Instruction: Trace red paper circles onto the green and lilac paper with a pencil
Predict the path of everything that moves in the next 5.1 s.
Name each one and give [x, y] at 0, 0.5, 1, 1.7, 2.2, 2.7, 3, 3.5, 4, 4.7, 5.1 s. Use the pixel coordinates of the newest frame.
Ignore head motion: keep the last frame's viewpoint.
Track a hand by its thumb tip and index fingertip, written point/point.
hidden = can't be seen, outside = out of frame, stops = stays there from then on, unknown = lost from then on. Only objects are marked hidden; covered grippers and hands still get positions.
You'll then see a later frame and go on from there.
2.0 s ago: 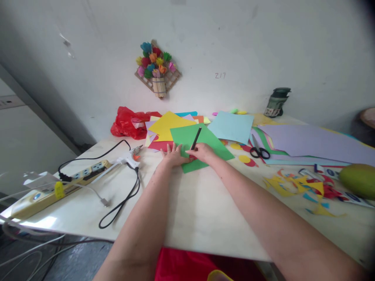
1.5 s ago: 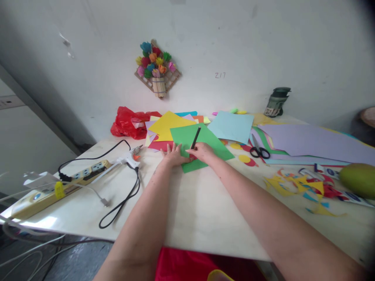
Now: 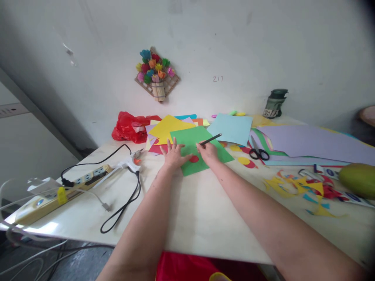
black pencil: [210, 140] [216, 138] [216, 142] [214, 148] [213, 150] [209, 153] stops
red paper circle: [194, 159] [194, 158] [191, 144] [197, 148] [201, 151] [201, 155] stops
left hand: [192, 156]/[184, 147] [197, 158]/[189, 158] [195, 144]/[188, 148] [201, 147]/[195, 152] [195, 147]/[193, 145] [198, 153]/[191, 145] [196, 152]/[192, 146] [198, 157]/[193, 146] stops

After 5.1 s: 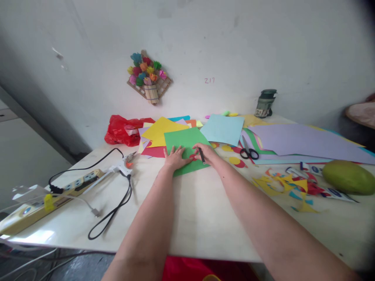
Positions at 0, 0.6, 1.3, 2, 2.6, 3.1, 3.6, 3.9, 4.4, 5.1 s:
black pencil: [202, 155] [209, 145] [210, 138] [201, 141] [201, 139] [203, 139] [202, 142] [200, 143] [198, 141] [197, 143]
left hand: [191, 158]/[186, 148] [191, 158]/[186, 148] [191, 158]/[185, 147] [183, 152]/[186, 150] [188, 157]/[190, 154] [187, 157]/[190, 155] [186, 157]/[190, 154] [185, 158]/[190, 154] [189, 162]/[189, 156] [189, 162]/[188, 155]
right hand: [196, 157]/[192, 150] [199, 140]/[196, 139] [193, 144]/[195, 148] [190, 148]/[192, 150] [190, 148]/[192, 151] [191, 147]/[192, 151] [190, 151]/[191, 153] [188, 152]/[191, 155] stops

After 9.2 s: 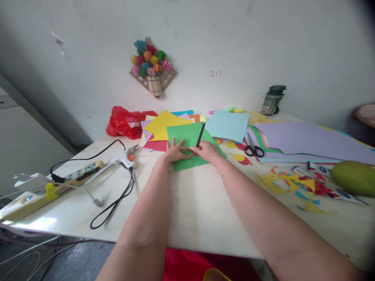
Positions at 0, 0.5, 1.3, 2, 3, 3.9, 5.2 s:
black pencil: [200, 136] [201, 136] [202, 135] [203, 135] [205, 135] [208, 134] [209, 136]
right hand: [192, 148]/[195, 149] [193, 148]/[196, 149] [195, 148]/[197, 150] [196, 148]/[198, 150] [197, 147]/[200, 150] [199, 145]/[200, 148] [198, 143]/[200, 146]

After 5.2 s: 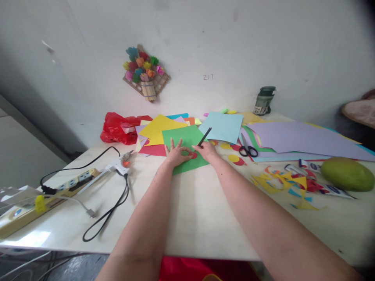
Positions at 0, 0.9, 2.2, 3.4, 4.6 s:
black pencil: [204, 138] [204, 138] [203, 136] [196, 139] [198, 137]
left hand: [194, 157]/[190, 154] [194, 157]/[190, 154] [194, 157]/[191, 154] [188, 157]/[179, 144] [190, 157]/[180, 145]

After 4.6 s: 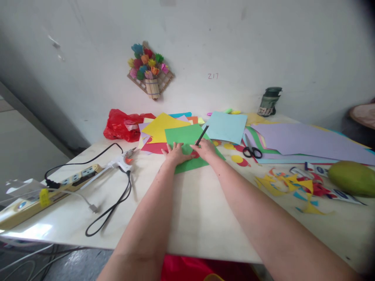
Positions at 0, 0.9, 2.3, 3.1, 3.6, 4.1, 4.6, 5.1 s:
black pencil: [202, 137] [206, 135] [197, 138] [196, 138] [196, 138] [214, 133] [216, 138] [205, 140]
right hand: [191, 145]/[194, 146] [195, 144]/[198, 146] [188, 147]/[192, 150] [187, 148]/[192, 151] [188, 147]/[193, 149] [200, 137]/[199, 141] [215, 137]/[214, 139] [206, 141]/[207, 143]

